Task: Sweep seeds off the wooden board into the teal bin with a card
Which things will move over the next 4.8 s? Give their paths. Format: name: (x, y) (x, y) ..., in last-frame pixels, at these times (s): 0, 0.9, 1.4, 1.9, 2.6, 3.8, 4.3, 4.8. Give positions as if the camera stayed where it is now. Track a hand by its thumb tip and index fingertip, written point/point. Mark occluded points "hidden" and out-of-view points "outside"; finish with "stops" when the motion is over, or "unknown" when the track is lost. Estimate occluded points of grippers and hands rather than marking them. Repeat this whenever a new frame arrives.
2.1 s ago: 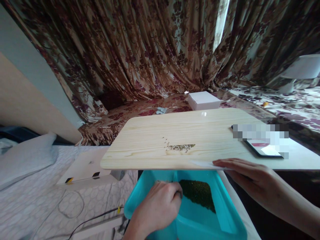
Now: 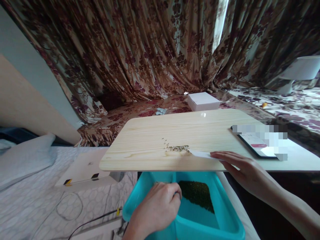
white paper card: (203, 155) (208, 164) (211, 170) (205, 160) (199, 159) (209, 165) (208, 155) (206, 159)
right hand: (223, 159)/(210, 155) (231, 170)/(215, 165) (236, 178)/(220, 171) (223, 166)/(208, 161) (215, 163)/(202, 161) (230, 173)/(214, 167) (223, 158)/(210, 156) (223, 162)/(211, 159)

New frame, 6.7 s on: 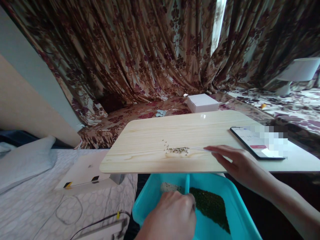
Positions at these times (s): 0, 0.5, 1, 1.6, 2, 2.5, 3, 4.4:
white paper card: (200, 149) (198, 149) (208, 159) (206, 161) (215, 160) (206, 163) (204, 168) (197, 179)
teal divided plastic bin: (193, 211) (182, 210) (183, 210) (184, 211) (185, 211) (184, 212) (183, 212) (213, 213)
left hand: (188, 208)/(193, 214) (177, 200)/(183, 207) (178, 198)/(184, 206) (178, 197)/(185, 205) (179, 197)/(185, 205) (178, 197)/(184, 205) (177, 198)/(183, 205) (210, 217)/(209, 220)
right hand: (214, 155)/(202, 151) (212, 151)/(202, 149) (227, 163)/(213, 160) (225, 163)/(211, 161) (232, 166)/(219, 163) (223, 166)/(210, 163) (220, 170)/(208, 167) (217, 179)/(202, 177)

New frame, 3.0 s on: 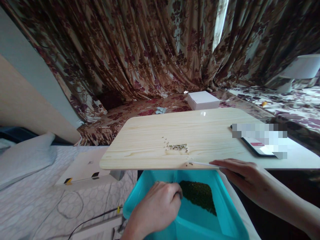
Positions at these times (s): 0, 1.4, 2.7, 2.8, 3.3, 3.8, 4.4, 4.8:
white paper card: (205, 164) (198, 175) (197, 151) (197, 151) (203, 153) (204, 156) (205, 158) (209, 160)
teal divided plastic bin: (182, 207) (212, 208) (177, 206) stops
left hand: (177, 193)/(183, 200) (209, 212)/(209, 215) (170, 194)/(177, 202) stops
right hand: (221, 167)/(208, 164) (218, 175)/(203, 173) (209, 152)/(198, 151) (209, 152)/(199, 151) (217, 154)/(207, 153) (219, 155)/(208, 154) (219, 157)/(209, 156) (226, 162)/(215, 160)

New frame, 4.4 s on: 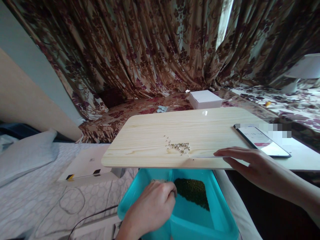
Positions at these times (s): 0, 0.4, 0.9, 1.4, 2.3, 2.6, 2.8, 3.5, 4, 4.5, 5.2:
white paper card: (209, 157) (212, 160) (204, 153) (193, 153) (191, 159) (192, 168) (192, 164) (207, 156) (204, 154) (201, 151) (202, 151)
teal divided plastic bin: (177, 205) (178, 205) (177, 205) (170, 203) (168, 204) (167, 205) (166, 205) (173, 206) (198, 208) (194, 207) (193, 208)
left hand: (171, 192)/(176, 199) (172, 192)/(178, 200) (170, 193)/(177, 200) (165, 191)/(172, 199) (163, 191)/(169, 198) (162, 189)/(169, 198) (161, 190)/(167, 198) (167, 195)/(173, 202) (193, 204)/(194, 211) (191, 203)/(192, 210) (189, 204)/(191, 210)
right hand: (224, 156)/(213, 155) (230, 161)/(218, 160) (216, 152)/(206, 148) (204, 151)/(193, 148) (203, 158)/(191, 155) (205, 169)/(191, 165) (203, 168)/(189, 163) (222, 160)/(209, 156) (216, 154)/(205, 150) (214, 151)/(204, 149) (212, 151)/(202, 148)

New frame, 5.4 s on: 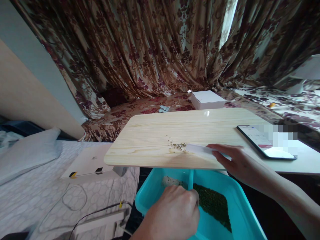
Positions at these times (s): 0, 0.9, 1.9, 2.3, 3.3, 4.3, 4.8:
white paper card: (202, 150) (207, 153) (206, 155) (205, 154) hidden (208, 151) (222, 172)
teal divided plastic bin: (195, 208) (194, 208) (192, 208) (191, 208) (191, 208) (188, 208) (188, 208)
left hand: (192, 203)/(194, 209) (190, 202)/(193, 209) (188, 200)/(191, 208) (188, 201)/(190, 209) (188, 200)/(189, 209) (184, 197)/(188, 204) (184, 196)/(188, 204)
right hand: (216, 150)/(205, 147) (220, 152)/(209, 151) (225, 151)/(213, 154) (219, 152)/(210, 152) unknown

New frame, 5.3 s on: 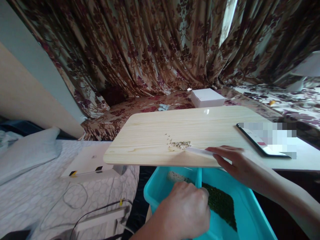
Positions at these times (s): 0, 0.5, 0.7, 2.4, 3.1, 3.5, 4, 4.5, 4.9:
white paper card: (202, 153) (203, 156) (208, 144) (205, 151) (209, 155) (212, 155) (207, 154) (209, 158) (211, 161)
teal divided plastic bin: (204, 206) (198, 206) (191, 206) (186, 205) (185, 205) (184, 205) (183, 205) stops
left hand: (202, 204)/(200, 207) (195, 203)/(196, 208) (187, 199)/(190, 206) (181, 194)/(185, 201) (180, 192)/(184, 201) (179, 193)/(183, 201) (178, 192)/(182, 200) stops
right hand: (215, 154)/(202, 150) (219, 160)/(204, 156) (224, 147)/(212, 143) (220, 151)/(207, 149) (226, 153)/(213, 151) (229, 156)/(215, 153) (221, 154)/(209, 152) (226, 157)/(213, 156) (228, 158)/(215, 157)

